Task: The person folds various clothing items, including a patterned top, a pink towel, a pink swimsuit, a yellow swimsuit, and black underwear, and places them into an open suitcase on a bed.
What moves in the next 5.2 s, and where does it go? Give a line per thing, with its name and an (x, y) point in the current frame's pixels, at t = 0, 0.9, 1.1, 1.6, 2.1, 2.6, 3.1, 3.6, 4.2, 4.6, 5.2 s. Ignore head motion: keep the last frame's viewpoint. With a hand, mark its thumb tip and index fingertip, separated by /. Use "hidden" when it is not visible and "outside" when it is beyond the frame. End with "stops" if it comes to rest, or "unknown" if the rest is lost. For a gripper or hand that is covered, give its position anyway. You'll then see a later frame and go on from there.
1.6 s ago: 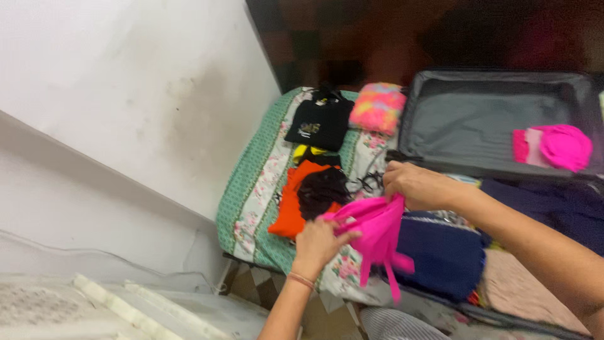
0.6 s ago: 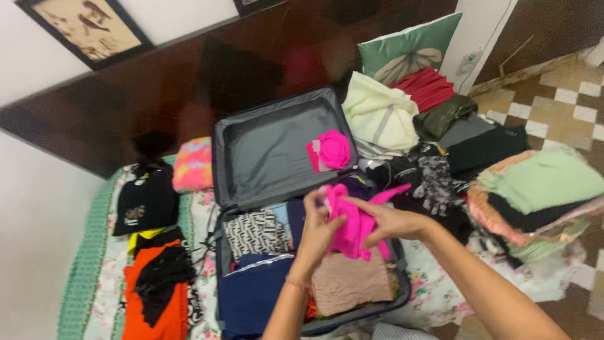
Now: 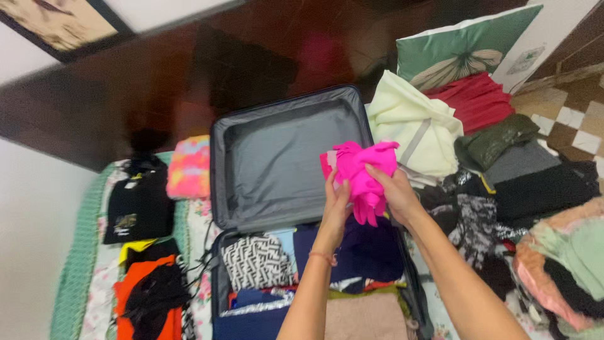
pink swimsuit: (364, 176) (354, 159) (355, 165) (347, 175) stops
yellow swimsuit: (135, 247) (135, 247) (135, 247) (135, 247) (135, 247) (135, 247) (135, 247) (135, 247) (152, 245) (101, 262) outside
left hand: (344, 186)/(337, 173) (367, 189)/(359, 167) (369, 200)/(358, 178) (360, 227)/(353, 214) (271, 333)/(246, 300) outside outside outside/(31, 337) outside/(74, 338) outside outside
right hand: (371, 168)/(364, 169) (365, 190)/(365, 161) (365, 195)/(363, 169) (375, 225)/(381, 209) (296, 271)/(302, 255) outside outside (102, 300)/(110, 293) (148, 247)/(151, 249) (111, 266)/(111, 263) outside

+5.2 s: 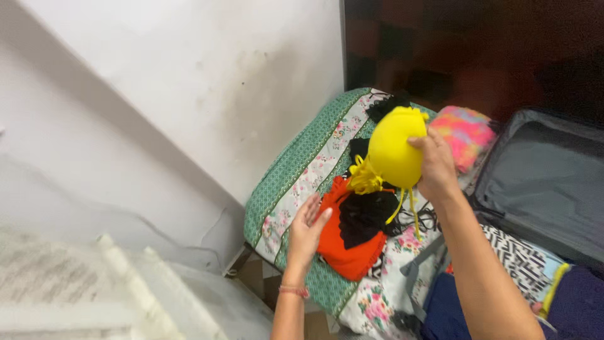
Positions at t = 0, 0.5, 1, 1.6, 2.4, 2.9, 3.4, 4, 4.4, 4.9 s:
yellow swimsuit: (394, 151) (503, 192) outside outside outside outside outside outside outside outside
left hand: (328, 210)/(316, 193) (429, 261)/(368, 223) (534, 266)/(555, 267) outside outside outside outside outside outside outside
right hand: (413, 137)/(404, 124) outside outside outside outside outside outside outside outside outside

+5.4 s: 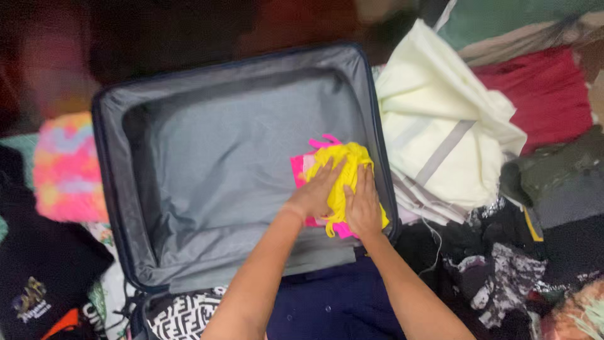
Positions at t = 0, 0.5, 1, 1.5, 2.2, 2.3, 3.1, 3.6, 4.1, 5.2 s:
yellow swimsuit: (345, 181) (329, 177) stops
black lace underwear with straps: outside outside outside outside outside outside (113, 326) outside outside outside
left hand: (332, 208)/(342, 156) (335, 244)/(328, 206) outside outside outside outside outside outside outside outside
right hand: (346, 188)/(364, 166) (376, 226)/(384, 205) (401, 306)/(392, 287) outside outside outside (133, 334)/(122, 300) outside outside unknown

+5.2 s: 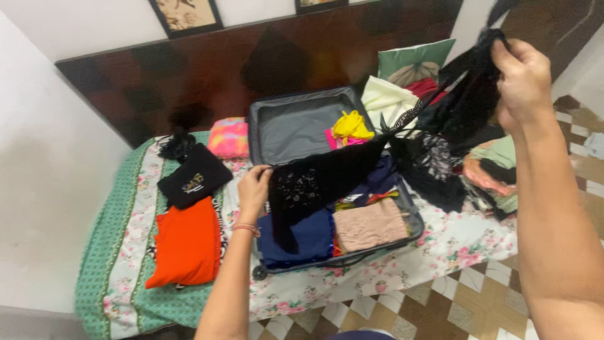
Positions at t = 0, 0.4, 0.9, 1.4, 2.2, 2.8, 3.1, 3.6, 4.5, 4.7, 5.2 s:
black lace underwear with straps: (363, 161) (389, 158) (383, 129) (372, 154) (331, 181) (329, 197) (327, 192) (323, 184) (325, 136) (327, 118) (299, 100)
left hand: (268, 170)/(268, 169) (298, 160)/(294, 172) (304, 167)/(302, 148) (294, 196)/(290, 198) (299, 198)/(292, 202) (296, 205)/(280, 218) (297, 198)/(290, 206) (303, 190)/(309, 199) (315, 139)/(314, 136) (313, 117)/(314, 111) (282, 85)/(285, 79)
right hand: (498, 44)/(488, 46) (499, 69)/(487, 74) (465, 44)/(456, 47) (459, 86)/(456, 93) (346, 165)/(348, 168) (363, 194)/(374, 187) (361, 185)/(367, 184) (314, 211)/(309, 201) (366, 173)/(371, 162) (351, 165)/(363, 132) (335, 160)/(328, 162)

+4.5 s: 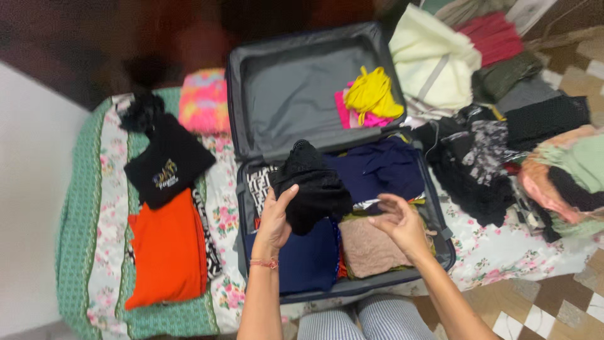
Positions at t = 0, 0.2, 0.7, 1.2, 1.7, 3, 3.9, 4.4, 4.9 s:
black lace underwear with straps: (311, 186) (311, 177) (271, 138) (354, 155) (374, 173) (377, 104) (369, 110) (380, 102) (380, 102)
left hand: (295, 188)/(295, 173) (286, 180)/(289, 158) (219, 140)/(227, 120) (349, 138)/(352, 118) (364, 140)/(355, 140) (388, 117)/(372, 87) (384, 125)/(371, 103) (388, 131)/(351, 122) (320, 209)/(283, 201)
right hand: (372, 221)/(380, 199) (349, 223)/(372, 169) (325, 222)/(316, 216) (398, 141)/(365, 149) (406, 153)/(399, 153) (400, 102)/(411, 87) (383, 112)/(382, 94) (435, 123)/(438, 109) (396, 161)/(390, 149)

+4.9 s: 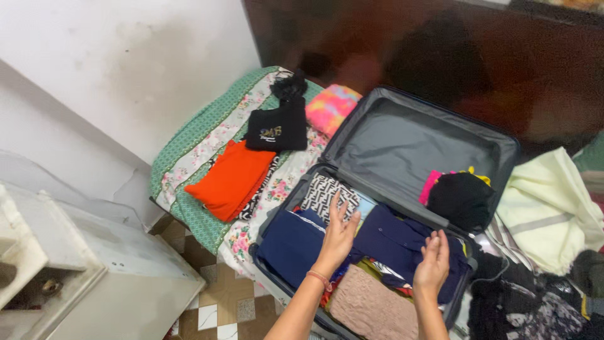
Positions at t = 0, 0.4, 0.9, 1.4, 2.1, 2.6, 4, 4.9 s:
folded black T-shirt with logo: (277, 128) (277, 128) (277, 128) (277, 128) (282, 131) (261, 105) (209, 118) (209, 118)
black frilly lingerie: (289, 88) (289, 88) (289, 88) (289, 88) (289, 88) (289, 88) (286, 93) (222, 140)
left hand: (356, 215)/(336, 193) (239, 214)/(228, 198) (138, 197)/(149, 186) (167, 137)/(177, 135) (217, 138)/(223, 140) (204, 95)/(208, 94) (198, 111)/(205, 110) (135, 101)/(141, 87)
right hand: (437, 240)/(440, 231) (334, 229)/(342, 220) (233, 190)/(245, 184) (259, 160)/(269, 163) (296, 150)/(295, 155) (264, 106)/(263, 107) (287, 91)/(286, 87) (111, 23)/(89, 13)

